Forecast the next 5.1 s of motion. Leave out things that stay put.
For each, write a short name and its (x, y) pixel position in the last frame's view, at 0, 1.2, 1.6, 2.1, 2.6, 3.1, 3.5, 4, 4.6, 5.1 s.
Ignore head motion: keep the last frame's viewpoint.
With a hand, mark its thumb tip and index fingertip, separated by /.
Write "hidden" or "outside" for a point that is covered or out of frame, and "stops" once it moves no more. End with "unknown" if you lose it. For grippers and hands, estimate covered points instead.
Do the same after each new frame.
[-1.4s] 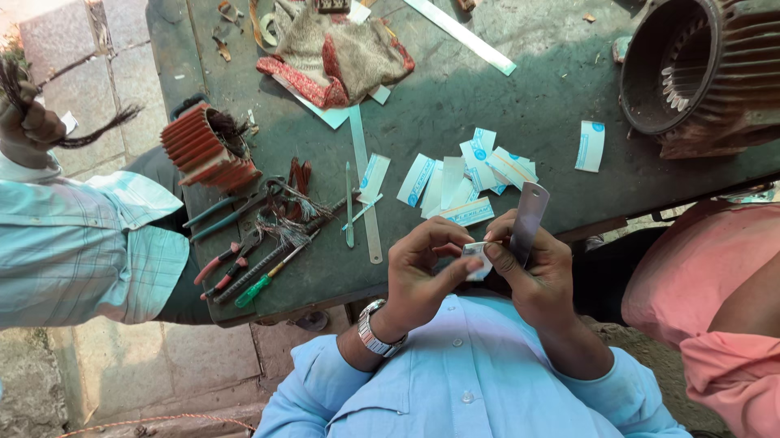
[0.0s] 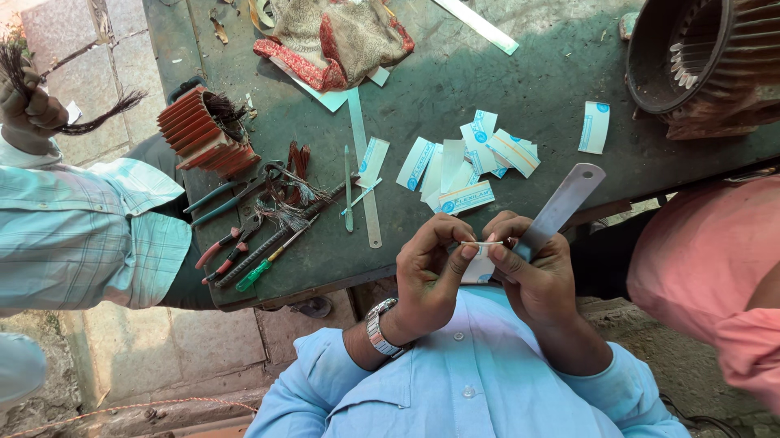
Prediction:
short steel ruler: (548, 221) (482, 229) (503, 221) (587, 213) (632, 208) (565, 192) (541, 193) (536, 213) (525, 190) (390, 197)
white insulation paper piece with blue print: (478, 262) (478, 255) (480, 257) (527, 252) (566, 263) (543, 231) (549, 239) (555, 254) (394, 210) (396, 227)
left hand: (472, 248)/(469, 243) (473, 240)/(466, 237) (472, 238)/(467, 241) (522, 240)/(520, 241) (566, 231)/(561, 237) (539, 210)/(535, 212) (546, 211)/(540, 211) (549, 233)/(544, 232) (370, 201)/(371, 198) (390, 215)/(383, 214)
right hand: (497, 251)/(494, 244) (492, 242)/(481, 215) (490, 242)/(492, 218) (539, 234)/(555, 218) (587, 228)/(598, 219) (580, 198)/(565, 178) (557, 211)/(539, 188) (549, 225)/(521, 205) (537, 213)/(515, 192) (388, 217)/(382, 183)

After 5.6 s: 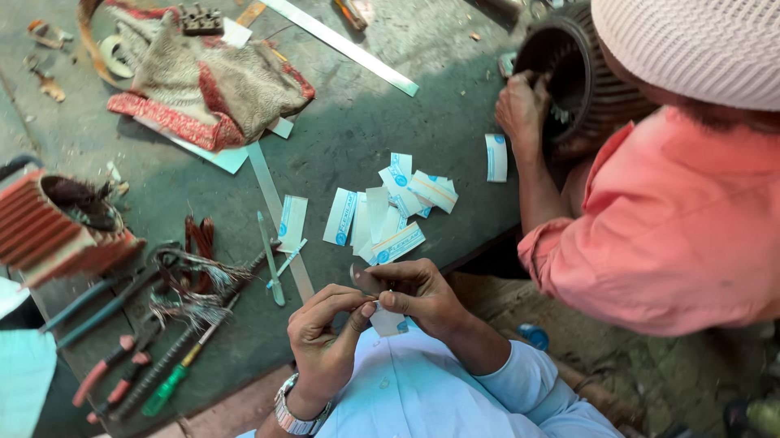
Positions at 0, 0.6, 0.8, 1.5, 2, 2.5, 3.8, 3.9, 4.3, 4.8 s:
short steel ruler: (373, 286) (433, 283) (439, 289) (503, 260) (502, 272) (479, 293) (491, 240) (492, 236) (476, 237) (533, 179)
white insulation paper piece with blue print: (388, 318) (404, 322) (411, 321) (435, 267) (402, 257) (411, 273) (376, 255) (405, 252) (432, 244) (491, 163)
left hand: (369, 308)/(367, 304) (406, 307)/(404, 298) (419, 305)/(415, 293) (446, 288)/(419, 238) (419, 285)/(418, 284) (440, 292)/(439, 288) (413, 286)/(413, 305) (424, 283)/(427, 300) (442, 271)/(447, 291) (406, 233)/(396, 220)
right hand: (386, 297)/(368, 275) (419, 306)/(419, 282) (431, 307)/(425, 284) (480, 288)/(478, 264) (487, 289)/(488, 241) (471, 298)/(440, 264) (551, 244)/(534, 211) (501, 266)/(486, 228) (465, 273)/(458, 227) (514, 181)/(534, 156)

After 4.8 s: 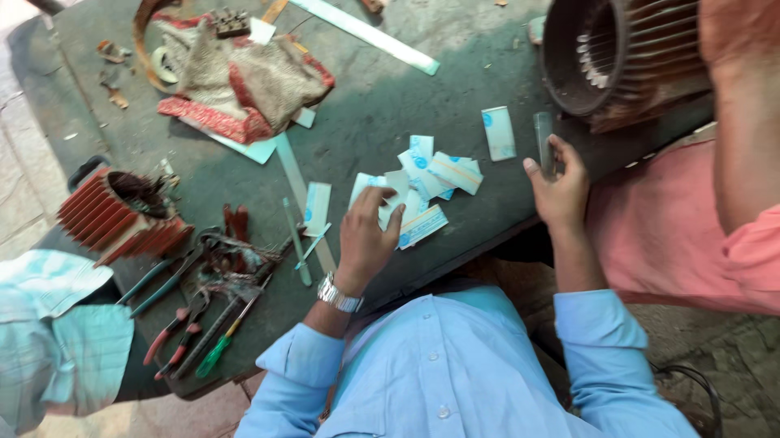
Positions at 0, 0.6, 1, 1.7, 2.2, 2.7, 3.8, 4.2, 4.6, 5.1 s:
short steel ruler: (546, 148) (511, 214) (441, 228) (447, 236) (415, 246) (397, 251) stops
white insulation paper piece with blue print: (396, 190) (395, 192) (390, 232) (416, 251) (407, 273) (395, 279) (396, 281) stops
left hand: (403, 207)/(394, 193) (392, 172)/(389, 164) (393, 216)/(401, 211) (422, 262)/(417, 228) (406, 259)/(411, 250) (398, 260)/(405, 252) (403, 264)/(410, 253) stops
right hand: (525, 151)/(547, 123) (507, 255)/(485, 211) (454, 260)/(435, 228) (438, 256)/(443, 221) (430, 256)/(417, 233) (416, 261)/(409, 250) (415, 264)/(409, 250) (415, 261)/(410, 246) (418, 263)/(412, 247) (419, 267)/(413, 251)

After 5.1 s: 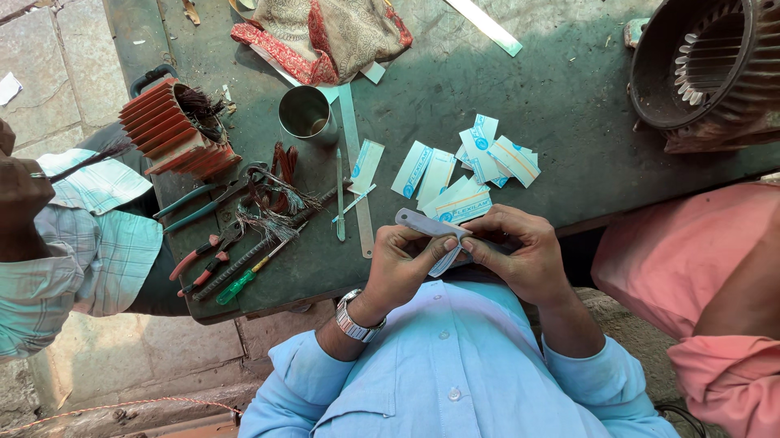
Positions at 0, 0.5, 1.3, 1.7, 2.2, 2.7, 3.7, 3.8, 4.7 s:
short steel ruler: (448, 231) (447, 233) (455, 222) (460, 216) (447, 198) (466, 207) (436, 216) (437, 216) (436, 231)
white insulation paper piece with blue print: (445, 257) (444, 259) (445, 245) (451, 237) (454, 233) (457, 229) (428, 238) (430, 239) (428, 254)
left hand: (453, 243)/(458, 236) (451, 245)/(456, 236) (451, 226)/(450, 217) (458, 215)/(455, 208) (458, 207)/(455, 196) (462, 209)/(462, 200) (433, 219)/(432, 208) (434, 219)/(432, 209) (433, 236)/(433, 225)
right hand: (465, 247)/(462, 230) (462, 248)/(460, 232) outside outside outside/(677, 228) outside (416, 221)/(404, 212) (417, 218)/(407, 211) (419, 227)/(411, 217)

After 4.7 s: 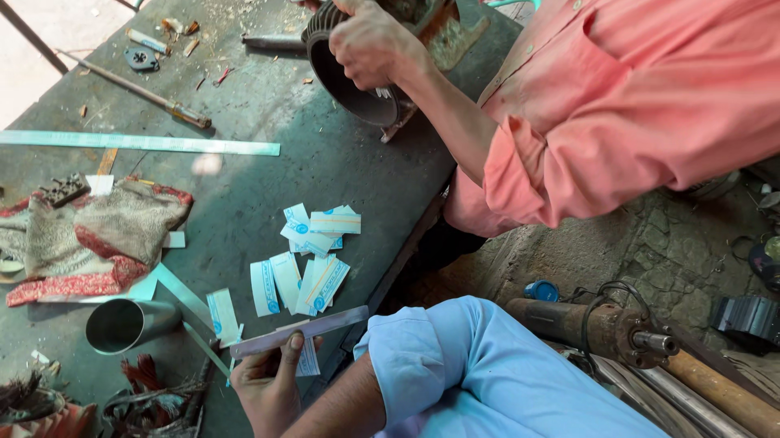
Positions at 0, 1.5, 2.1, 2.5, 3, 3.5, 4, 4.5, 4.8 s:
short steel ruler: (300, 332) (304, 314) (324, 307) (318, 308) (317, 316) (305, 316) (282, 315) (327, 257) (319, 281)
white insulation paper piece with blue print: (306, 355) (318, 335) (329, 330) (328, 333) (330, 335) (326, 339) (304, 335) (293, 335) (298, 322)
left hand: (299, 339)/(295, 329) (312, 321)/(311, 316) (324, 312)/(330, 304) (327, 312)/(328, 307) (328, 318)/(329, 314) (319, 316)/(319, 312) (297, 316)/(299, 310) (275, 321)/(276, 306) (284, 320)/(286, 312)
right hand: (307, 330)/(292, 328) (328, 321)/(309, 302) (345, 311)/(318, 296) (339, 315)/(313, 294) (331, 313)/(311, 307) (323, 321)/(302, 311) (303, 315)/(274, 284) (314, 294)/(303, 282) (301, 311)/(301, 299)

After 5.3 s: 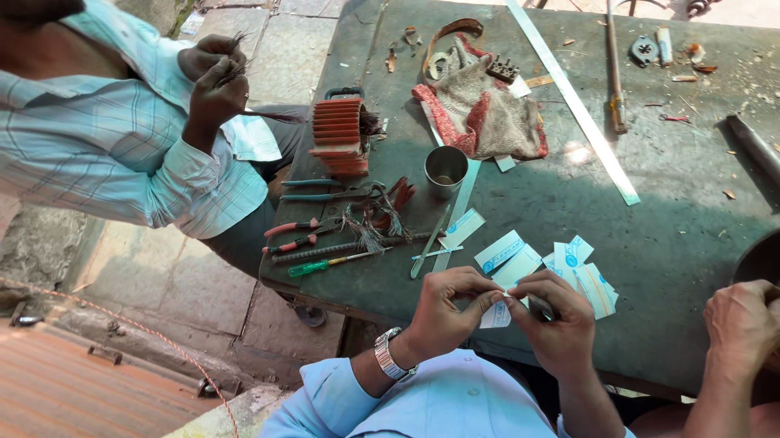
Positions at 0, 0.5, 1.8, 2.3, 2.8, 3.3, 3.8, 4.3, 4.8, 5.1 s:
short steel ruler: (540, 307) (541, 277) (561, 293) (556, 272) (549, 283) (543, 286) (554, 286) (557, 281) (556, 285) (539, 283)
white insulation paper piece with blue print: (496, 311) (489, 299) (497, 301) (492, 317) (488, 303) (480, 318) (500, 301) stops
right hand: (509, 301)/(514, 294) (499, 294)/(501, 291) (509, 298)/(513, 295) (515, 297)/(507, 296) (502, 300)/(507, 294) (504, 304)/(503, 307) (511, 296)/(517, 292) stops

